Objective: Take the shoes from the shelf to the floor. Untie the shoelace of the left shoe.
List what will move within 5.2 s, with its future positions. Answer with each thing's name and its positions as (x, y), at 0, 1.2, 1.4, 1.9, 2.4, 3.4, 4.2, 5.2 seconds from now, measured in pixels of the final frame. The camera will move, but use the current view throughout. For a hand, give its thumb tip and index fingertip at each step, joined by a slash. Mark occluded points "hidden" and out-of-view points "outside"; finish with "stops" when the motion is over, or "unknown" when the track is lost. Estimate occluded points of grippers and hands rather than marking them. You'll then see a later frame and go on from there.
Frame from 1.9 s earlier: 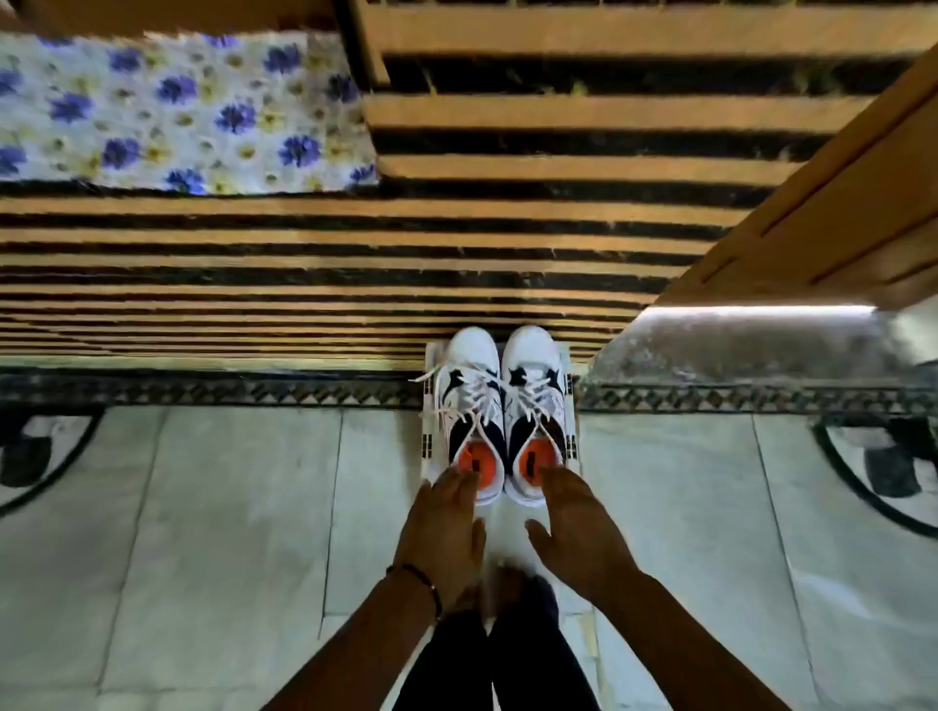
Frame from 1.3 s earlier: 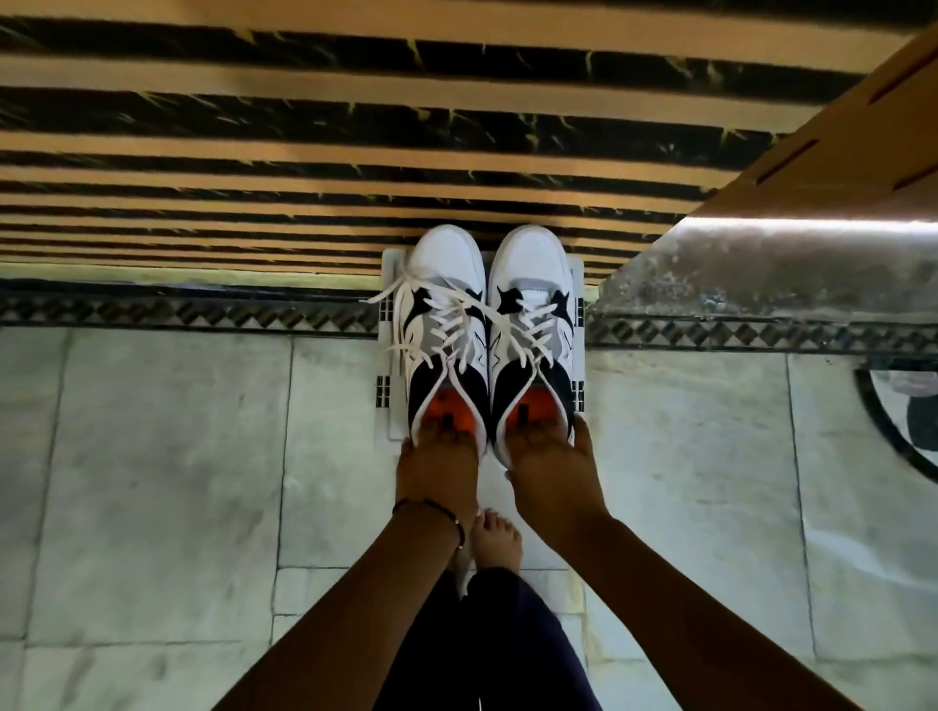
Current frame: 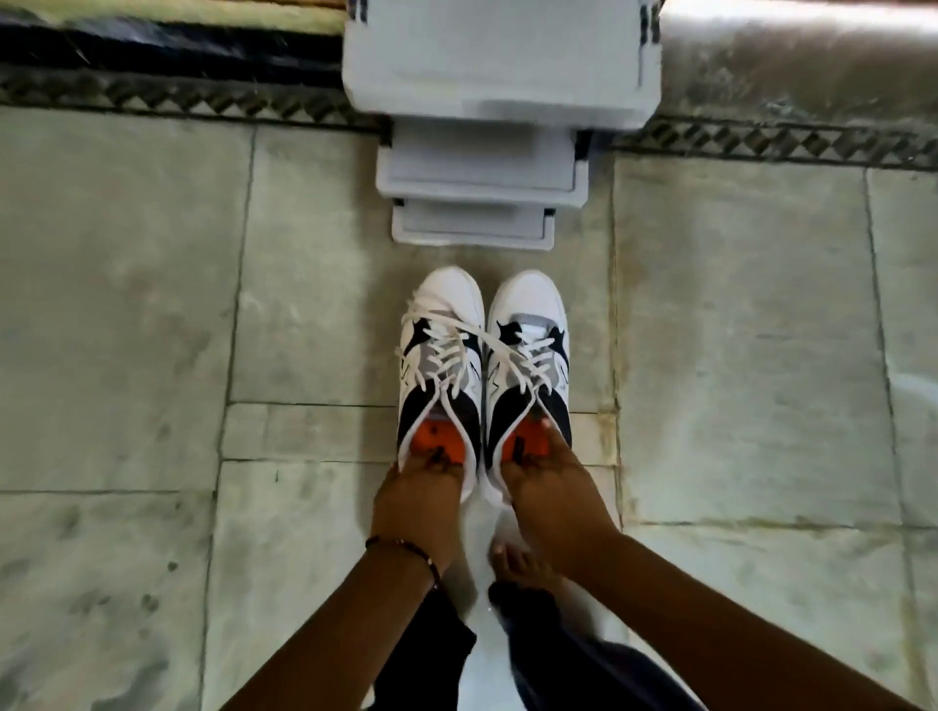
white and black sneaker with orange insole: (443, 381) (437, 393) (441, 389) (437, 381) (430, 388) stops
left hand: (445, 490)/(463, 450) (476, 432)/(453, 416) (452, 379)/(434, 370) (431, 386)/(421, 354) (416, 333)/(438, 334) (445, 359)/(435, 371) (367, 294)/(380, 318) (404, 361)/(411, 361)
right hand: (533, 531)/(523, 470) (464, 400)/(481, 390) (451, 374)/(469, 369) (441, 389)/(442, 356) (444, 349)/(436, 350) (451, 338)/(440, 338) (499, 326)/(517, 342) (456, 380)/(454, 384)

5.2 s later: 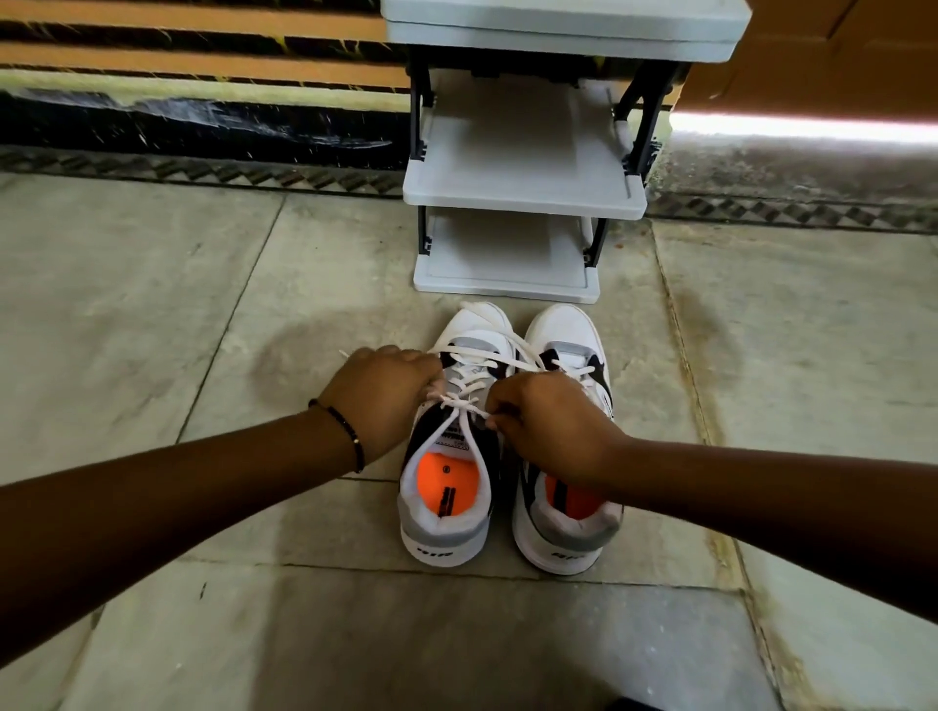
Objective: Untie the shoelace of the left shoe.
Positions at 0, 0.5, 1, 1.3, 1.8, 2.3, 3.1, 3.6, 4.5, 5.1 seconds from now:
left hand: (417, 390)/(427, 392) (378, 401)/(384, 423) (391, 395)/(391, 413) (425, 393)/(421, 416) (409, 356)/(437, 355) (431, 377)/(438, 382) (462, 387)/(464, 369) (449, 372)/(454, 380) (451, 394)/(451, 386) (445, 389)/(461, 369)
right hand: (492, 412)/(488, 421) (533, 439)/(521, 438) (517, 420)/(513, 430) (484, 421)/(500, 430) (460, 363)/(446, 367) (451, 372)/(429, 357) (459, 384)/(446, 379) (460, 377)/(459, 379) (454, 391)/(437, 361) (478, 392)/(459, 395)

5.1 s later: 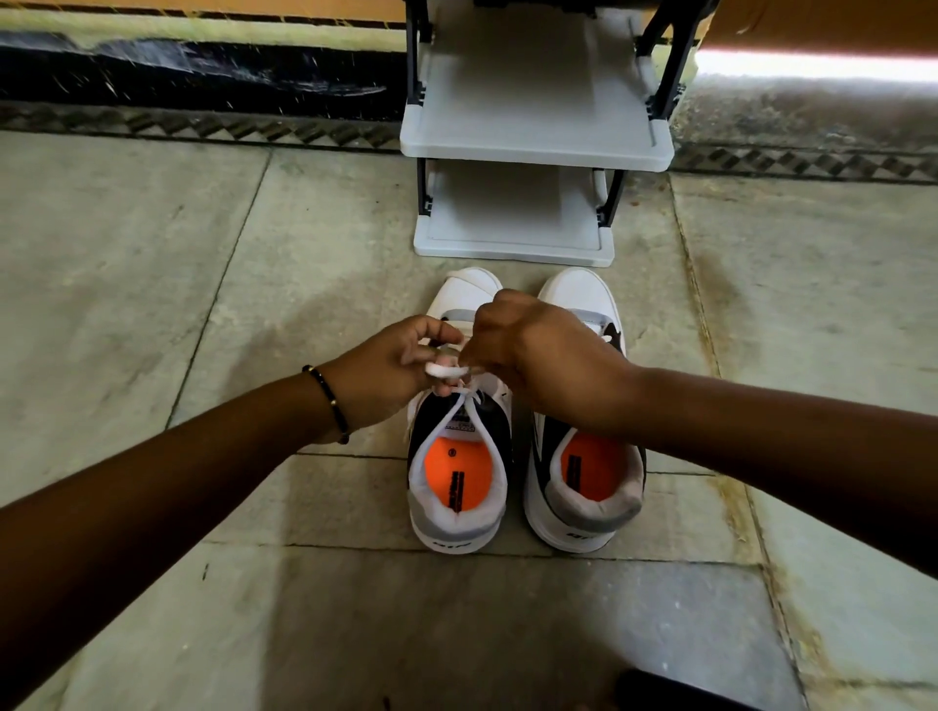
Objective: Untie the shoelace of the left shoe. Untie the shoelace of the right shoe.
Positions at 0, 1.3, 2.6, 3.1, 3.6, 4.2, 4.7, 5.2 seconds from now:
left hand: (452, 363)/(469, 341) (444, 316)/(469, 322) (386, 354)/(413, 364) (392, 362)/(399, 375) (398, 363)/(398, 372) (434, 292)/(460, 299) (611, 381)/(589, 369) (584, 378)/(609, 355)
right hand: (489, 366)/(469, 370) (451, 368)/(475, 369) (535, 416)/(531, 404) (542, 430)/(515, 405) (550, 430)/(507, 366) (600, 364)/(608, 361) (595, 369)/(598, 381) (602, 375)/(584, 376)

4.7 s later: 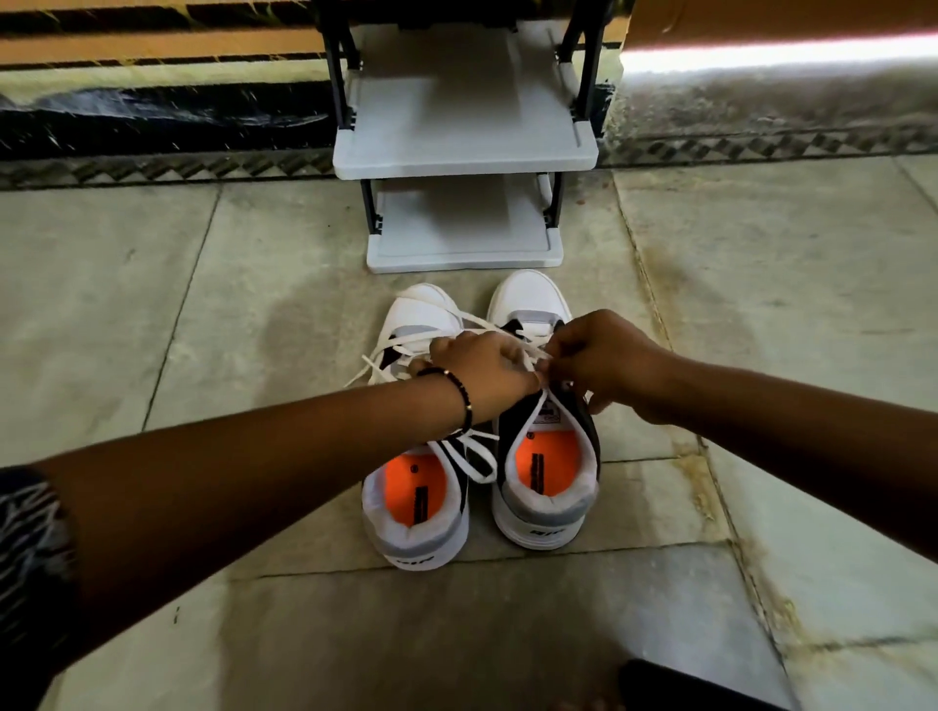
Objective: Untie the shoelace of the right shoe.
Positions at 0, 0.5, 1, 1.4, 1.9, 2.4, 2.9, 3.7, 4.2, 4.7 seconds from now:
left hand: (556, 377)/(538, 367) (527, 376)/(549, 352) (531, 373)/(563, 356) (551, 369)/(508, 376) (540, 292)/(549, 302) (429, 292)/(414, 332) (487, 366)/(509, 346) (492, 341)/(515, 354) (470, 359)/(488, 374) (467, 373)/(489, 383)
right hand: (542, 366)/(544, 378) (546, 372)/(530, 374) (540, 332)/(541, 364) (550, 300)/(546, 351) (575, 267)/(564, 311) (657, 331)/(688, 350) (548, 393)/(562, 385) (603, 381)/(593, 395) (613, 385)/(602, 401) (625, 397)/(613, 410)

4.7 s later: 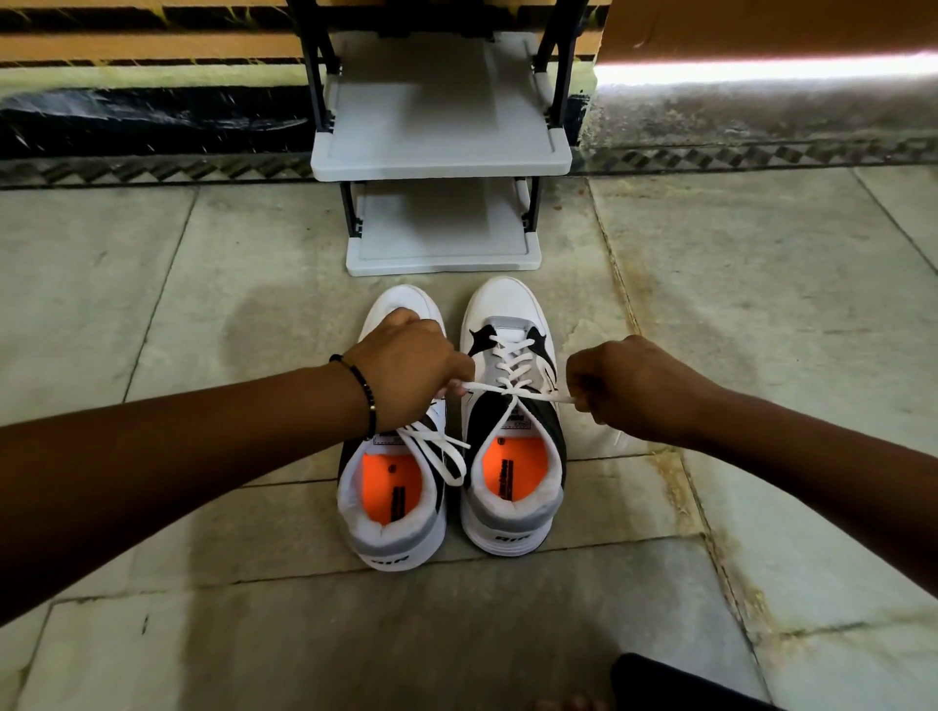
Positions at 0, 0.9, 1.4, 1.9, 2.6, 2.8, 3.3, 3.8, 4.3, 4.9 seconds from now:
left hand: (445, 371)/(467, 382) (510, 355)/(530, 334) (507, 354)/(526, 333) (505, 357)/(536, 345) (512, 350)/(518, 347) (511, 347)/(512, 351) (521, 366)/(514, 346) (517, 355)/(498, 336) (519, 369)/(515, 324) (520, 379)/(532, 354)
right hand: (599, 393)/(588, 406) (536, 334)/(511, 330) (531, 346)/(509, 336) (530, 349)/(515, 339) (523, 360)/(509, 347) (515, 357)/(512, 351) (522, 355)/(516, 360) (524, 365)/(513, 367) (522, 368)/(522, 368) (527, 383)/(531, 379)

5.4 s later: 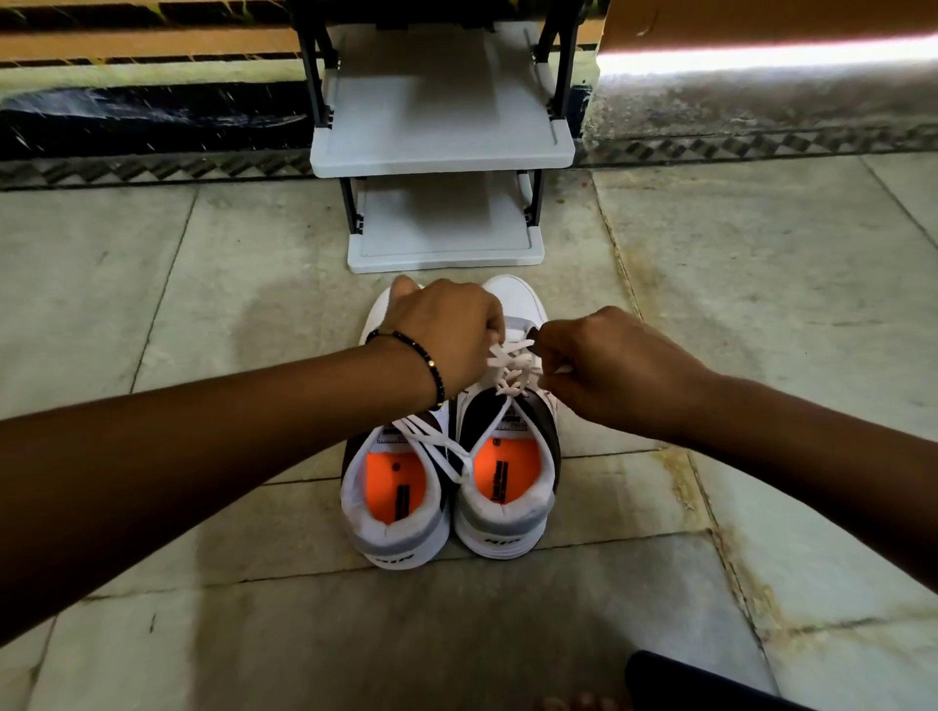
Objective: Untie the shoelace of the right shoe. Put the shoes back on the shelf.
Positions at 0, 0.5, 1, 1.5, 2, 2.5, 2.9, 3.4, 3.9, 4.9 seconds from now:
white and black sneaker with orange insole: (397, 430) (397, 430) (397, 430) (399, 421) (404, 414) (399, 387) (317, 316) hidden outside outside
white and black sneaker with orange insole: (507, 416) (508, 416) (508, 418) (502, 415) (502, 408) (504, 387) (568, 274) hidden outside outside
left hand: (482, 323)/(501, 333) (418, 330)/(426, 339) (419, 338)/(430, 331) (427, 466)/(413, 432) (397, 466)/(392, 411) (399, 425)/(390, 395) (258, 433)/(291, 366) unknown
right hand: (546, 371)/(556, 374) (590, 409)/(569, 433) (579, 433)/(568, 445) (512, 432)/(510, 396) (521, 481)/(536, 392) (538, 448)/(540, 376) (691, 389)/(651, 250) unknown

